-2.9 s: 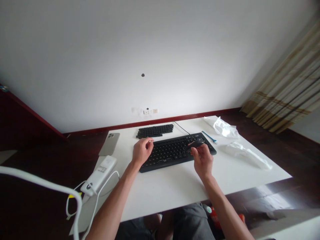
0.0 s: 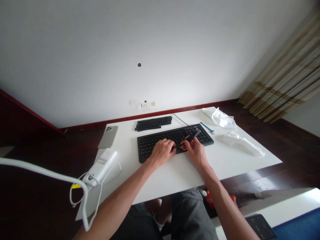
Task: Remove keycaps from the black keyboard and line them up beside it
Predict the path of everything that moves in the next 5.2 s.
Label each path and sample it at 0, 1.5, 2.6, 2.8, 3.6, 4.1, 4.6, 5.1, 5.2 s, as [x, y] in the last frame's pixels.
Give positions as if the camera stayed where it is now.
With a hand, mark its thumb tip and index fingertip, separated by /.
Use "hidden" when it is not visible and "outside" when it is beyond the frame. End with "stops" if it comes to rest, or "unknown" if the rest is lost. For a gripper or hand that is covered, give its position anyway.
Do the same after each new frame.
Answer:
black pen-shaped prying tool: [191, 137] [174, 142] [187, 143] [176, 139] [125, 124] [127, 123] stops
small black keycap: hidden hidden hidden hidden [173, 148] [163, 126] [162, 125] hidden hidden
left hand: [174, 149]/[174, 148] [176, 149]/[174, 149] [179, 148]/[176, 131] [173, 142]/[172, 130] [130, 124]/[132, 127] [132, 124]/[134, 128] stops
right hand: [184, 140]/[185, 139] [174, 147]/[175, 148] [177, 141]/[177, 135] [167, 142]/[169, 134] [174, 148]/[173, 149] [166, 127]/[164, 128] [164, 126]/[162, 126] [161, 128]/[160, 130] [161, 128]/[159, 130]

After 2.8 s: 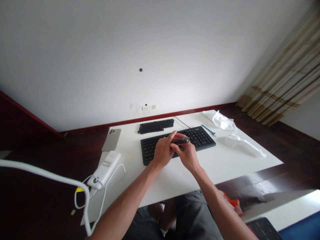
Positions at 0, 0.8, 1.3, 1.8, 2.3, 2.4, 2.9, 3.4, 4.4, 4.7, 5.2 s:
black pen-shaped prying tool: [181, 141] [129, 127] [131, 126] [133, 125] [133, 125] [133, 125] [134, 125] [136, 125] [158, 131] [168, 121] [204, 142]
small black keycap: hidden [178, 151] [167, 130] [166, 129] hidden hidden hidden hidden hidden hidden [166, 129]
left hand: [177, 144]/[176, 132] [134, 127]/[136, 130] [136, 127]/[138, 131] [138, 127]/[139, 129] [138, 127]/[139, 130] [138, 127]/[139, 130] [139, 126]/[140, 129] [141, 126]/[142, 130] [156, 133]/[156, 132] [157, 133]/[157, 129] [171, 143]/[173, 141]
right hand: [172, 144]/[174, 136] [178, 150]/[177, 151] [169, 130]/[167, 131] [167, 129]/[165, 129] [164, 131]/[163, 133] [164, 131]/[163, 133] [163, 131]/[160, 132] [160, 132]/[158, 133] [157, 134]/[156, 130] [168, 122]/[166, 123] [200, 142]/[200, 140]

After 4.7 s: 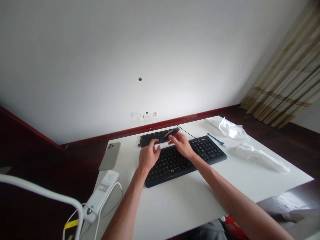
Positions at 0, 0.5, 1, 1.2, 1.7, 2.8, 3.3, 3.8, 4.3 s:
black pen-shaped prying tool: [170, 134] [214, 157] [211, 157] [212, 159] [209, 158] [199, 155] [193, 148] [190, 147] [194, 150]
left hand: [159, 146]/[159, 142] [175, 159]/[177, 156] [188, 168]/[188, 162] [190, 167]/[189, 165] [189, 167]/[189, 165] [193, 167]/[190, 163] [191, 165]/[189, 163] [191, 165]/[189, 163] [194, 168]/[190, 157]
right hand: [170, 136]/[168, 136] [209, 157]/[209, 154] [206, 160]/[205, 156] [206, 161]/[206, 156] [204, 160]/[204, 157] [194, 161]/[194, 160] [188, 156]/[192, 159] [187, 155]/[191, 158] [189, 158]/[192, 157]

